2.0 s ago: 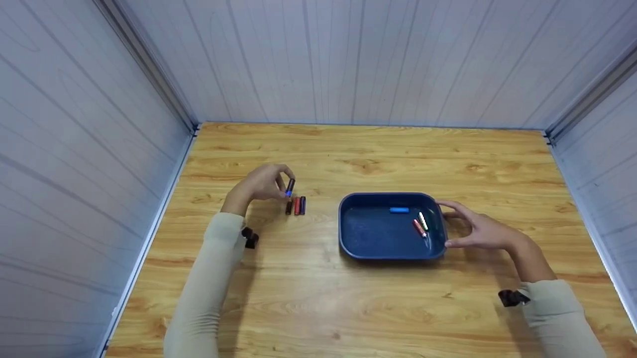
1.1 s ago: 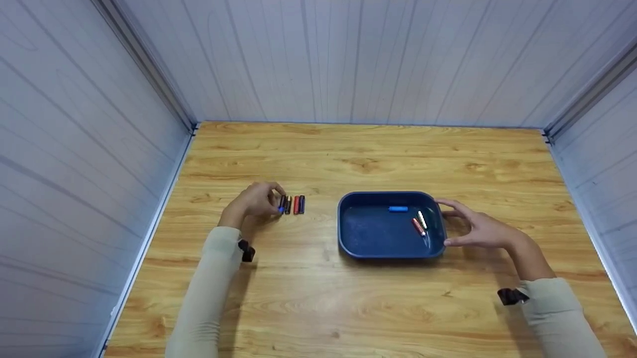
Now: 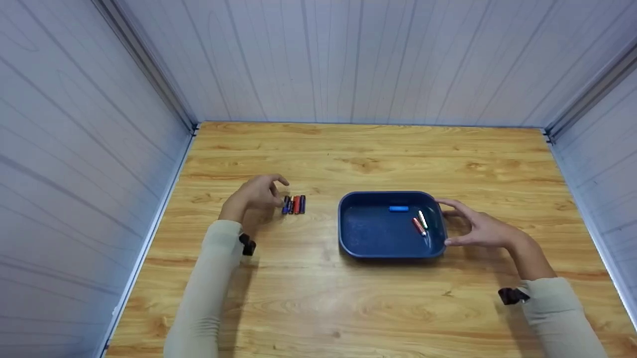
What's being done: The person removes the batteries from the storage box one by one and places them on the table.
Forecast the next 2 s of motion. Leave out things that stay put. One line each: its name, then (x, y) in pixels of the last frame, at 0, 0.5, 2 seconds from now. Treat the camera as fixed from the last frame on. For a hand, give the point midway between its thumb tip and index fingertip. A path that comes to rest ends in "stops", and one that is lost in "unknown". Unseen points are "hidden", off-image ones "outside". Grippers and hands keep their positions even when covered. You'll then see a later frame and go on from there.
left hand: (283, 194) (292, 188) (369, 185)

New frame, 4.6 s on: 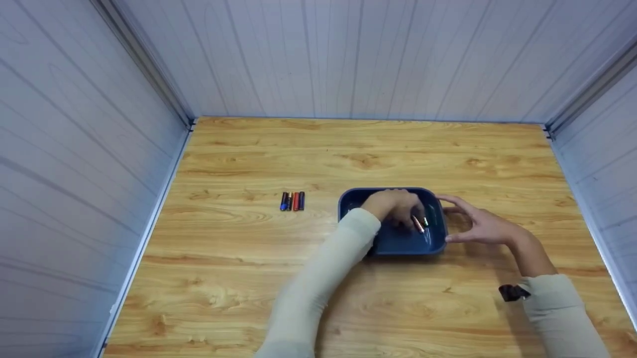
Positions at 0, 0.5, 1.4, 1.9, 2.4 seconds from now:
left hand: (413, 225) (410, 227) (406, 220) stops

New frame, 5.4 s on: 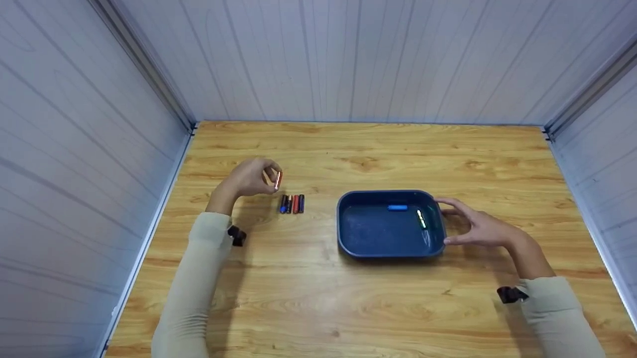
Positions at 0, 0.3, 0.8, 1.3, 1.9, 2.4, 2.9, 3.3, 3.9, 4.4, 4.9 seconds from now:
orange-red battery with silver end: (278, 181) (276, 188) (276, 202) stops
left hand: (276, 181) (272, 188) (271, 201) (275, 202) (276, 200) (279, 191) (300, 185) (320, 182) (353, 183) (383, 191) (403, 205)

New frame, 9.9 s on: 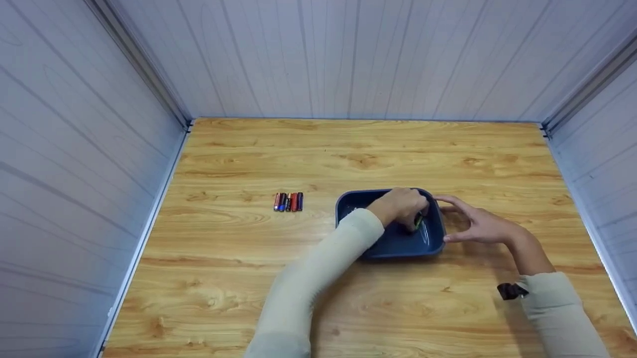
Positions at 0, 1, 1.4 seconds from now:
shiny green battery: (418, 222) (413, 217) (399, 211)
left hand: (415, 221) (409, 214) (395, 209)

